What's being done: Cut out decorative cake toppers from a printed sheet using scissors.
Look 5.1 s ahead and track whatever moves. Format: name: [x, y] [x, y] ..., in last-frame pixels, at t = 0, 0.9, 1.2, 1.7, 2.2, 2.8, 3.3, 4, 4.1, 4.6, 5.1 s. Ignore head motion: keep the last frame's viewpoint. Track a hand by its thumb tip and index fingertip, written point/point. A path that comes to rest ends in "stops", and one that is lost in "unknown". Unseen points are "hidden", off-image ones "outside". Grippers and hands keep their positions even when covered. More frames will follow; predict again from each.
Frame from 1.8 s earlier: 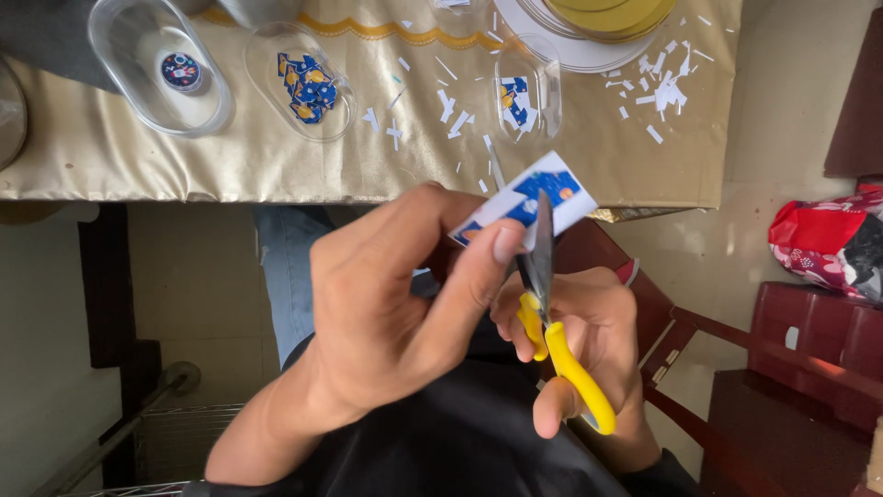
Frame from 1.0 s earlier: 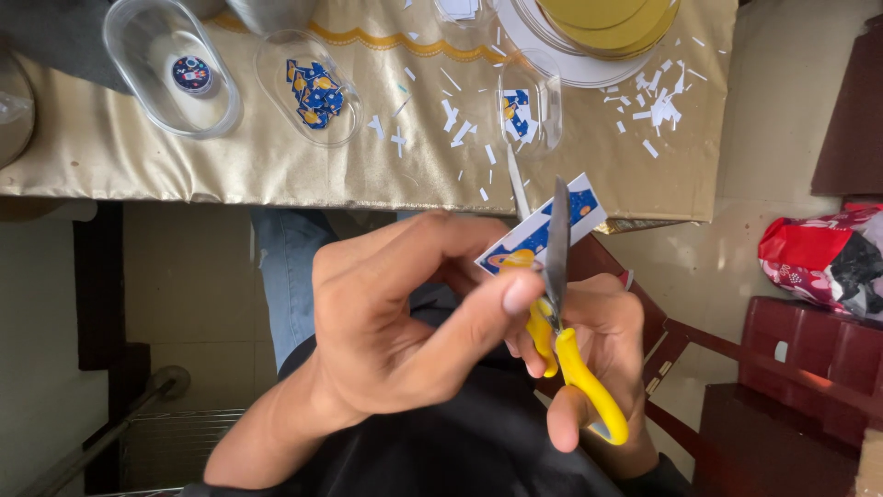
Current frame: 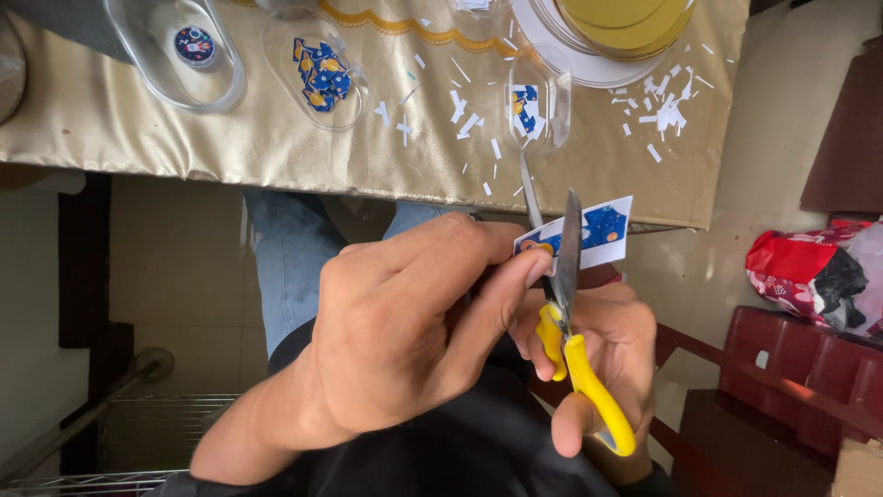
yellow-handled scissors: [564, 320] [575, 317] [581, 312] [585, 308] [564, 297] [655, 186] [624, 164] [533, 284] [534, 283] [534, 286] [549, 289]
blue space-print number 1 paper topper: [575, 237] [586, 230] [593, 226] [578, 233] [549, 226] [527, 219] [517, 262] [494, 185] [494, 192] [487, 212] [506, 212]
left hand: [535, 259]/[522, 250] [542, 270]/[543, 266] [535, 246]/[527, 245] [549, 273]/[550, 276] [533, 269]/[532, 259] [510, 254]/[505, 250] [476, 262]/[475, 253] [498, 227]/[492, 222] [502, 234]/[496, 240] [508, 246]/[507, 260] [522, 247]/[527, 260]
right hand: [583, 458]/[548, 360] [596, 449]/[538, 349] [605, 455]/[532, 334] [613, 453]/[536, 336] [576, 425]/[519, 331] [548, 268]/[564, 213] [538, 249]/[558, 206] [529, 393]/[496, 286] [526, 396]/[496, 289] [552, 406]/[502, 315] [563, 408]/[517, 318]

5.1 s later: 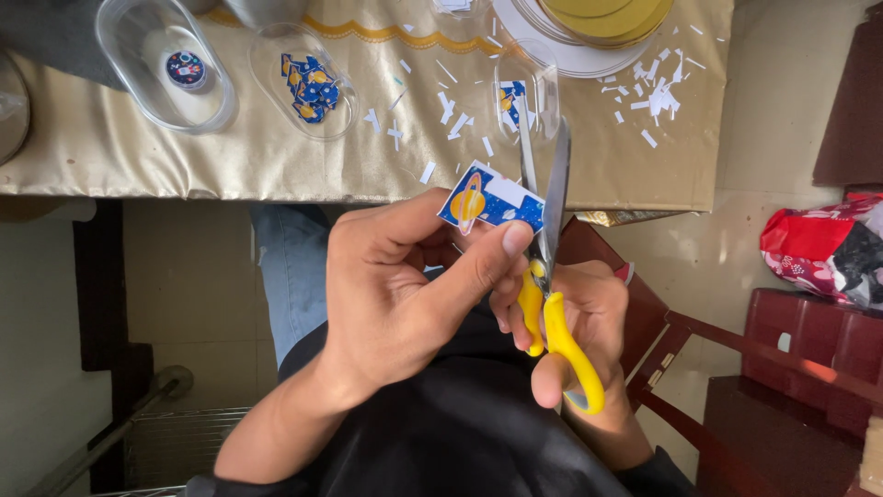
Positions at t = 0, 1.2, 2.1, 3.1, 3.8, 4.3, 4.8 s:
yellow-handled scissors: [545, 280] [541, 295] [539, 302] [584, 162] [528, 294] [540, 286] [541, 287]
blue space-print number 1 paper topper: [493, 202] [481, 235] [481, 238] [482, 248] [508, 167] [544, 213] [546, 209]
left hand: [510, 238]/[516, 251] [481, 259]/[468, 268] [481, 272]/[474, 273] [457, 297]/[443, 282] [459, 192]/[456, 191] [499, 229]/[494, 236] [499, 231]/[494, 238]
right hand: [559, 403]/[514, 312] [557, 414]/[528, 318] [546, 414]/[525, 330] [503, 253]/[523, 213] [552, 405]/[499, 295] [554, 413]/[510, 311] [561, 417]/[526, 320]

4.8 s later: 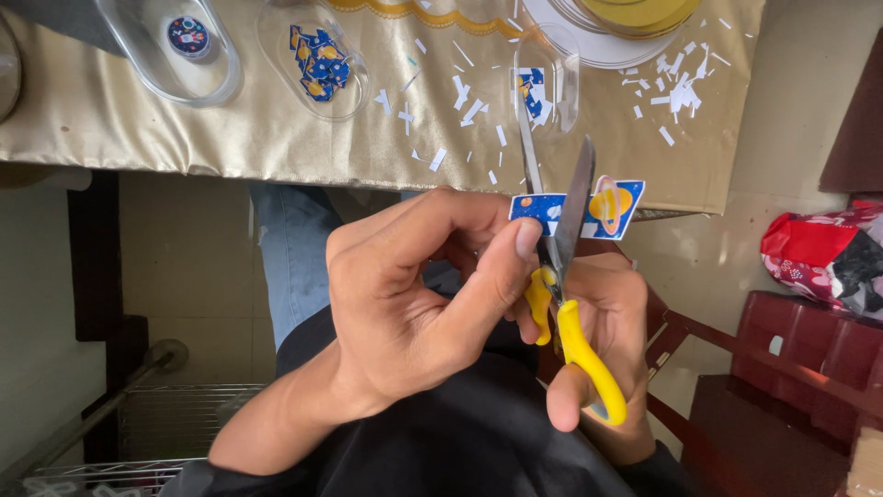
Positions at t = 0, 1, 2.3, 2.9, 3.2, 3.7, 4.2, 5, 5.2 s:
yellow-handled scissors: [559, 290] [557, 297] [592, 302] [583, 302] [585, 304] [585, 303] [589, 299] [568, 237] [608, 212]
blue space-print number 1 paper topper: [577, 210] [572, 231] [593, 222] [576, 229] [579, 242] [575, 243] [630, 249] [496, 105] [327, 41]
left hand: [525, 231]/[517, 238] [523, 249]/[516, 244] [558, 221]/[541, 219] [547, 223]/[528, 219] [549, 235]/[536, 234] [550, 228]/[537, 233] [569, 239]/[555, 250] [438, 124]/[437, 131] [310, 47]/[299, 56]
right hand: [579, 428]/[538, 321] [580, 431]/[546, 331] [624, 445]/[544, 322] [601, 438]/[538, 322] [607, 442]/[541, 319] [592, 434]/[537, 318] [611, 435]/[542, 318] [580, 347]/[545, 293] [612, 300]/[569, 248]

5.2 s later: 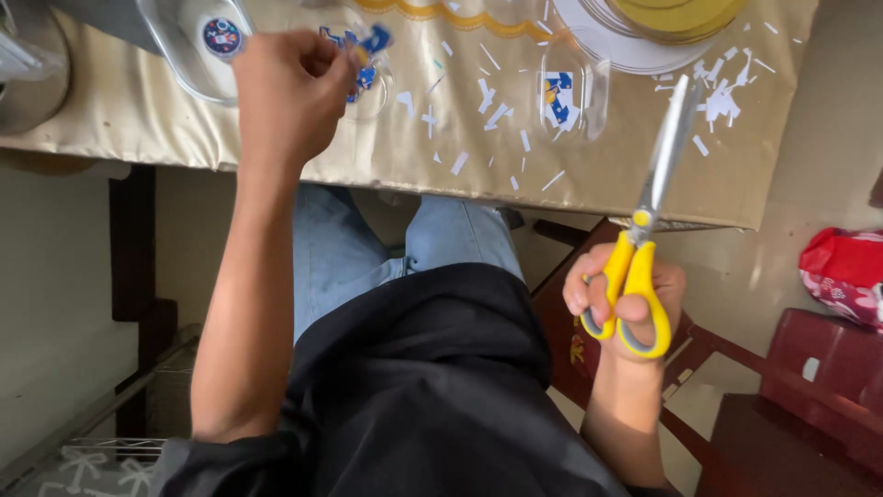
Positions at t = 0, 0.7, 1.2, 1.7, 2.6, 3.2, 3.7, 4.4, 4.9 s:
yellow-handled scissors: [642, 224] [718, 253] [743, 271] [750, 273] [570, 112] [600, 148] [609, 108] [538, 257] [552, 270]
blue space-print number 1 paper topper: [559, 98] hidden hidden hidden [485, 138] [512, 181] [501, 193] [469, 107] [487, 129]
left hand: [352, 53]/[341, 61] [537, 103]/[544, 100] [526, 95]/[527, 96] [554, 72]/[550, 60] [458, 163]/[459, 149] [479, 218]/[492, 202] [488, 230]/[484, 229] [470, 192]/[477, 195] [525, 220]/[515, 248]
right hand: [641, 314]/[598, 259] [700, 317]/[658, 279] [717, 322]/[683, 289] [719, 319]/[688, 294] [558, 140]/[611, 118] [538, 218]/[551, 180] [518, 198]/[545, 157] [547, 369]/[505, 266] [561, 394]/[521, 291]

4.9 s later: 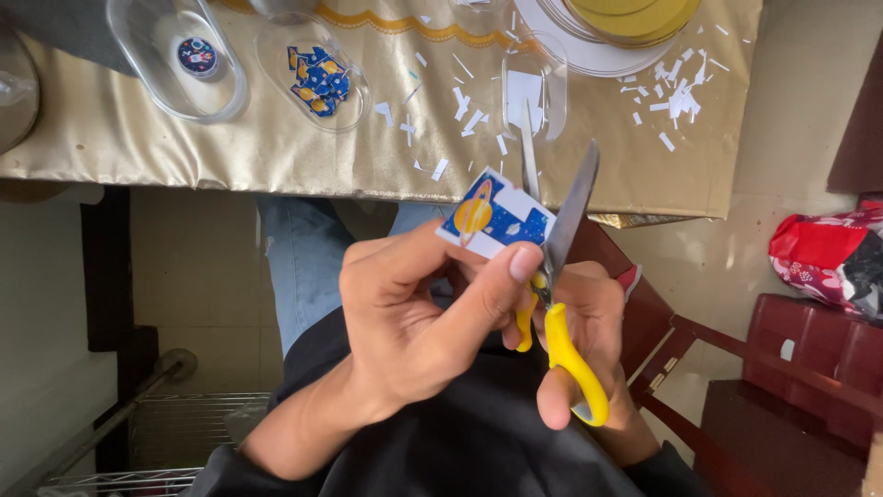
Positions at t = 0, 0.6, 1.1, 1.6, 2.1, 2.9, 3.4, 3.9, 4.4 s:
yellow-handled scissors: [546, 290] [550, 294] [559, 290] [550, 301] [550, 300] [542, 277] [655, 143] [690, 166] [541, 298]
blue space-print number 1 paper topper: [497, 220] [500, 226] [510, 225] [501, 214] [502, 206] [494, 193] [503, 228] [525, 201] [529, 211]
left hand: [520, 252]/[511, 278] [525, 264]/[511, 290] [510, 252]/[503, 267] [491, 239]/[474, 240] [486, 221]/[474, 221] [476, 204]/[469, 204] [480, 235]/[464, 234] [494, 225]/[497, 220] [497, 226]/[491, 232]
right hand: [566, 421]/[516, 310] [579, 429]/[526, 321] [592, 430]/[514, 307] [571, 427]/[515, 317] [553, 417]/[518, 318] [523, 375]/[517, 316] [542, 223]/[572, 189] [579, 239]/[595, 198] [563, 420]/[511, 309]

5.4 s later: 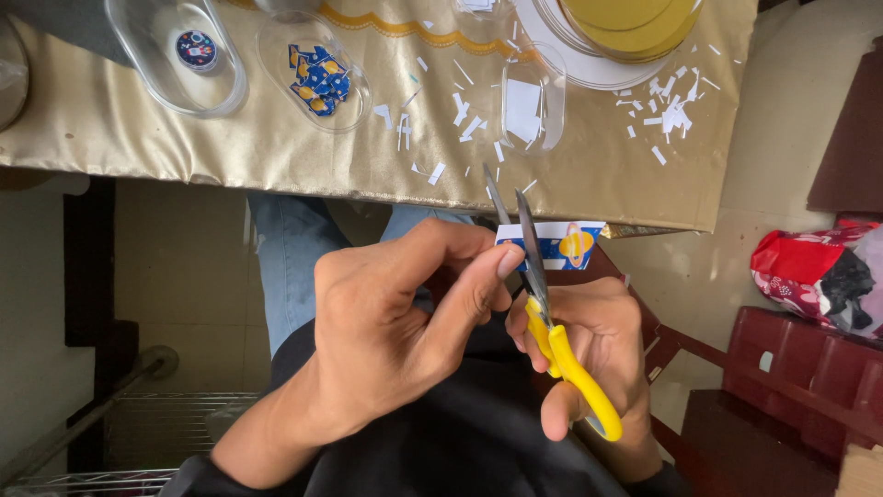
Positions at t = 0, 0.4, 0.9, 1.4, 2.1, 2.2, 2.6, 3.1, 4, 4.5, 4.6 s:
yellow-handled scissors: [544, 312] [558, 313] [564, 322] [584, 322] [579, 324] [577, 322] [575, 324] [567, 318] [570, 307] [699, 166] [638, 122]
blue space-print number 1 paper topper: [550, 246] [552, 230] [557, 246] [573, 251] [562, 260] [563, 257] [563, 268] [557, 267] [616, 251] [554, 213] hidden
left hand: [506, 254]/[494, 256] [513, 270]/[502, 296] [521, 283]/[516, 301] [545, 282]/[534, 288] [544, 270]/[531, 261] [542, 254]/[526, 247] [543, 258]/[537, 247] [536, 245]/[531, 239] [552, 257]/[541, 261] [509, 236]/[500, 239] [491, 198]/[488, 203]
right hand: [562, 436]/[522, 333] [587, 442]/[522, 335] [603, 446]/[534, 340] [622, 456]/[546, 342] [592, 446]/[540, 339] [591, 450]/[537, 339] [581, 445]/[532, 334] [572, 435]/[530, 341] [578, 419]/[535, 336] [571, 242]/[594, 201] [537, 203]/[553, 162]

